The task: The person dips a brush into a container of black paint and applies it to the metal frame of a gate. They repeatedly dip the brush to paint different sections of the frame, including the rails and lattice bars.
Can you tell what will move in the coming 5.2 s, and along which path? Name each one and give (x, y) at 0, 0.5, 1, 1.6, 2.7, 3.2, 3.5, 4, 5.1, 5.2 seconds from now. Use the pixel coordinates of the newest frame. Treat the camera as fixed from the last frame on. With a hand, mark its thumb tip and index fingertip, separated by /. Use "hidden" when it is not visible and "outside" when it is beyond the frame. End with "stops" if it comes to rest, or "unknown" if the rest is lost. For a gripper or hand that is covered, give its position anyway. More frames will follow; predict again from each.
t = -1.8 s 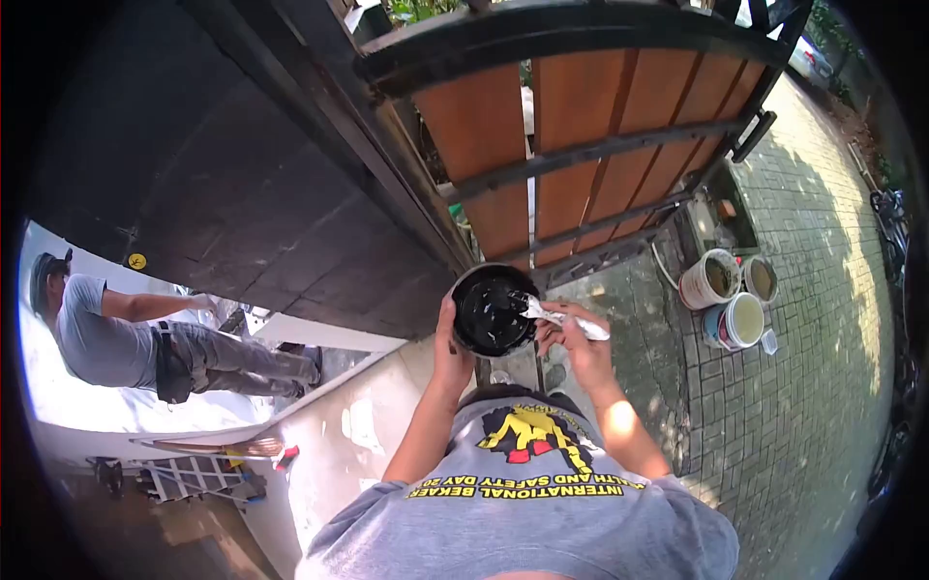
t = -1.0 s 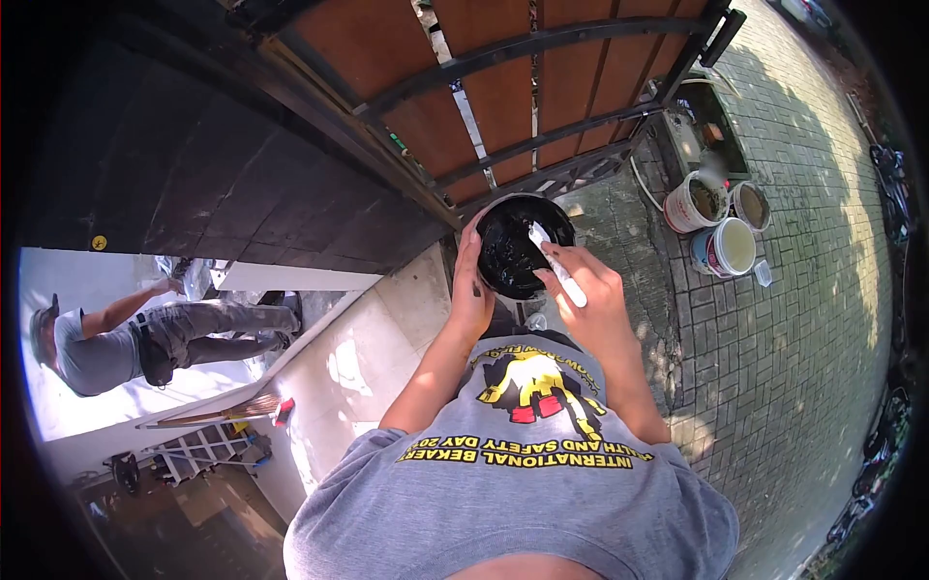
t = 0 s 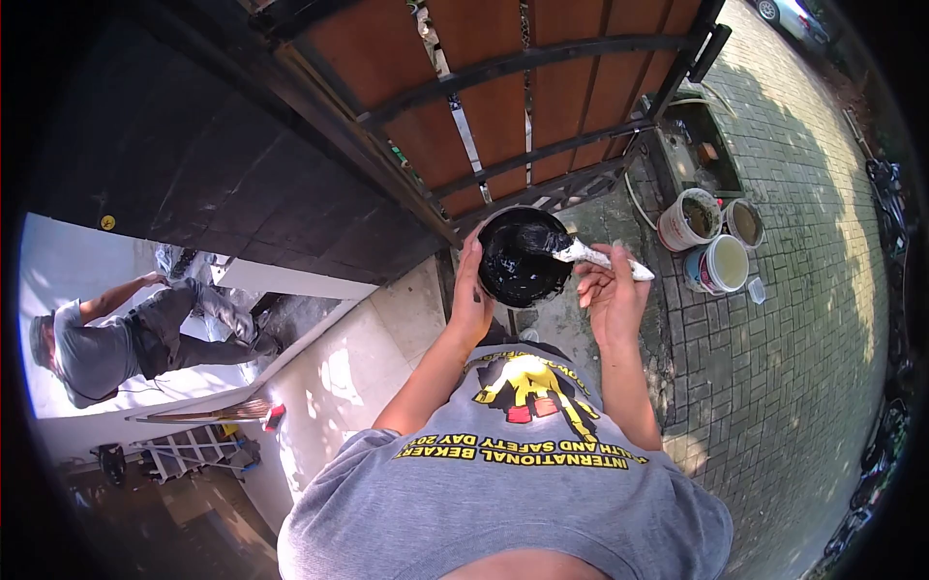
round container of black paint: (523, 257) (480, 240) (382, 187) (344, 176) (335, 175) (339, 176) (342, 176) (359, 178) stops
white-handled paintbrush: (589, 255) (549, 233) (426, 92) hidden outside outside outside outside (259, 4) (257, 24)
left hand: (473, 242)/(491, 222) (432, 233)/(448, 216) (340, 184)/(361, 169) (307, 168)/(328, 153) (297, 173)/(317, 160) (300, 171)/(322, 158) (304, 170)/(326, 158) (322, 170)/(343, 158) stops
right hand: (617, 246)/(595, 248) (570, 218)/(550, 226) (471, 81)/(446, 90) unknown

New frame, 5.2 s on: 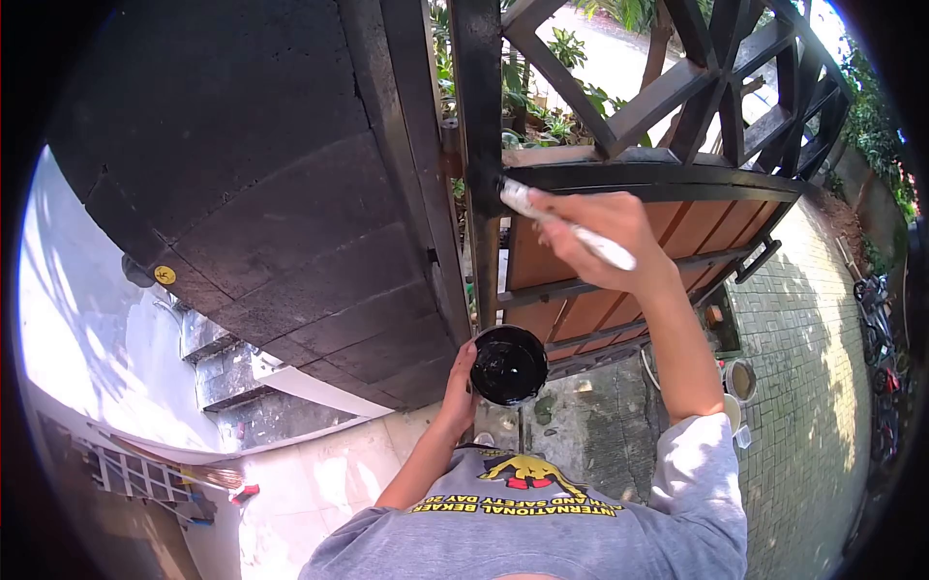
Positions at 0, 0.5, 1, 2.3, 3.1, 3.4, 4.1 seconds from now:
round container of black paint: (508, 365) (501, 366) (501, 364) (482, 359) (487, 357) (482, 354) (498, 350)
white-handled paintbrush: (555, 219) (556, 221) (582, 98) outside hidden hidden outside
left hand: (471, 348)/(484, 336) (466, 349)/(479, 340) (465, 347)/(476, 336) (445, 339)/(461, 330) (453, 334)/(468, 329) (448, 333)/(463, 325) (465, 327)/(481, 322)
right hand: (553, 222)/(536, 199) (549, 239)/(535, 216) (577, 91)/(558, 73) outside unknown

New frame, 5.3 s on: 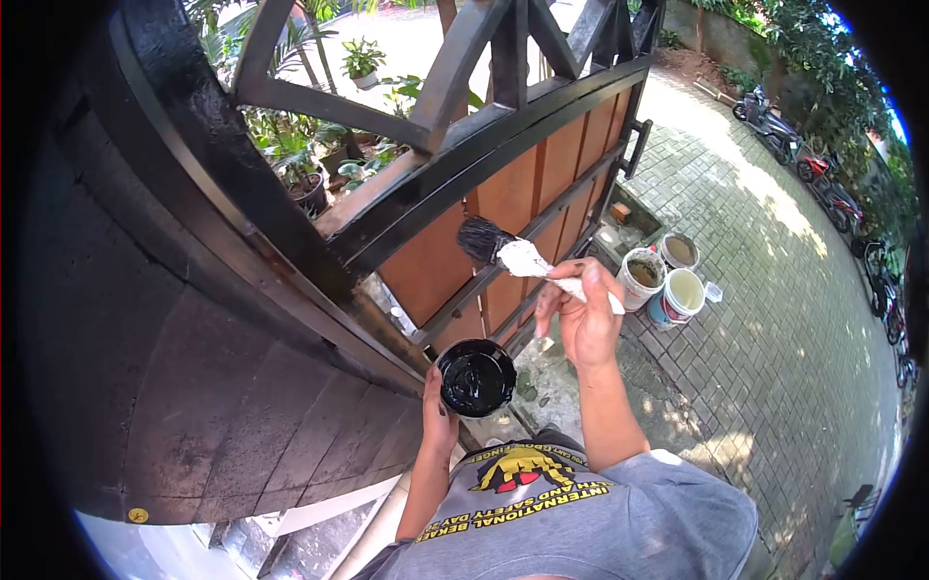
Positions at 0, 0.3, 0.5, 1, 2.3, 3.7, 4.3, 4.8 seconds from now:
round container of black paint: (475, 378) (500, 367) (498, 369) (478, 374) (482, 391) (482, 397) (476, 397) (471, 396)
white-handled paintbrush: (540, 268) (480, 281) (438, 281) (457, 286) (486, 273) (478, 279) (468, 285) (464, 293)
left hand: (434, 371)/(447, 360) (459, 358)/(470, 343) (458, 361)/(467, 346) (438, 371)/(446, 357) (440, 386)/(452, 373) (441, 389)/(457, 376) (438, 392)/(452, 377) (433, 392)/(444, 376)
right hand: (595, 269)/(549, 274) (506, 297)/(482, 250) (457, 309)/(435, 267) (485, 316)/(467, 276) (525, 267)/(487, 262) (513, 284)/(473, 268) (494, 297)/(461, 281) (496, 309)/(468, 283)

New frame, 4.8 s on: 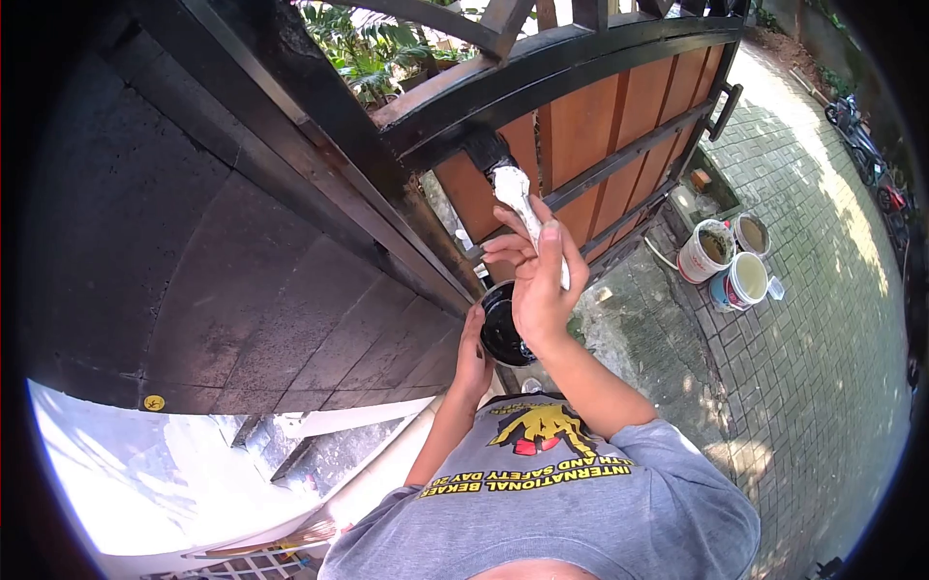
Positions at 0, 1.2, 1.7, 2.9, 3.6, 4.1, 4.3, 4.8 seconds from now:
round container of black paint: (515, 323) (513, 345) (514, 348) (501, 344) (495, 338) (499, 336) (497, 335) (495, 324)
white-handled paintbrush: (521, 204) (526, 232) (523, 211) (552, 183) (545, 307) (515, 371) (531, 339) (547, 277)
left hand: (477, 311)/(492, 298) (472, 338)/(493, 322) (470, 345)/(491, 331) (455, 350)/(474, 330) (443, 343)/(467, 321) (451, 342)/(464, 323) (447, 342)/(462, 322) (440, 331)/(460, 309)
right hand: (552, 226)/(528, 196) (508, 250)/(508, 225) (521, 230)/(523, 192) (555, 191)/(548, 164) (550, 313)/(538, 296) (515, 379)/(506, 369) (525, 343)/(517, 337) (563, 267)/(541, 263)

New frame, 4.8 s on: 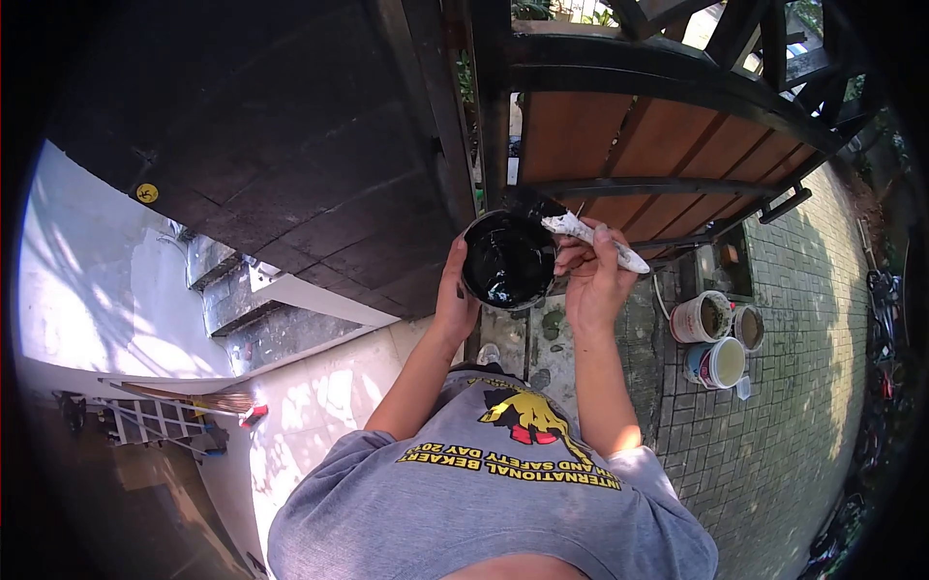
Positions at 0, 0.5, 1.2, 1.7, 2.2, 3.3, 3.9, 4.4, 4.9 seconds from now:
white-handled paintbrush: (584, 233) (541, 200) (536, 188) (543, 184) (590, 140) (634, 157) (641, 149) (638, 147) (557, 130)
right hand: (602, 231)/(583, 220) (535, 196)/(538, 174) (531, 189)/(532, 161) (538, 189)/(535, 163) (578, 152)/(592, 126) (623, 146)/(627, 132) (632, 140)/(641, 128) (636, 137)/(642, 124) (544, 135)/(557, 110)

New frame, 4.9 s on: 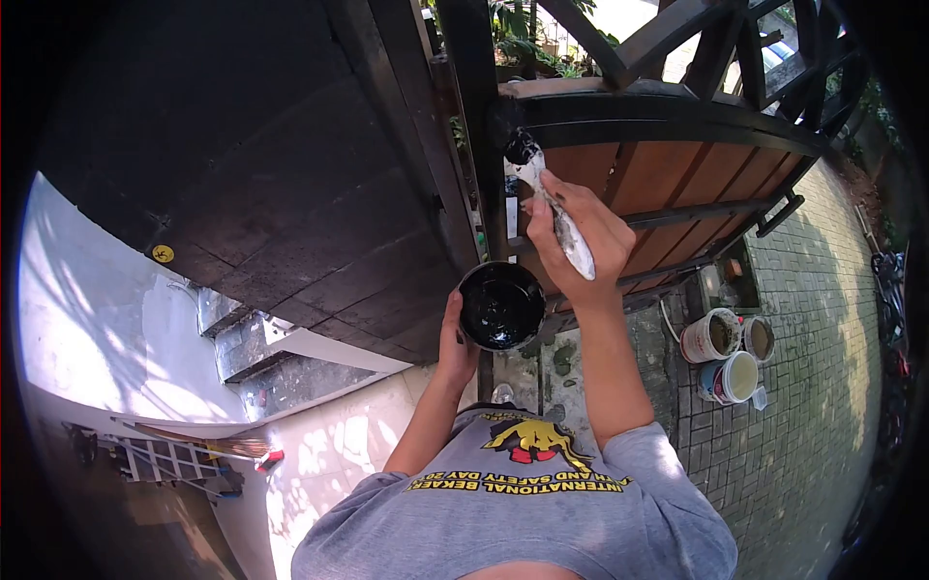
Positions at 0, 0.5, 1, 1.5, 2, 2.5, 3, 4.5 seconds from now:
white-handled paintbrush: (547, 196) (552, 194) (560, 194) (521, 311) (537, 301) (564, 296) (554, 212) (517, 250)
right hand: (536, 202)/(546, 177) (542, 201)/(546, 170) (549, 205)/(553, 179) (511, 315)/(512, 300) (526, 303)/(520, 294) (558, 289)/(550, 283) (547, 219)/(550, 188) (511, 247)/(513, 221)

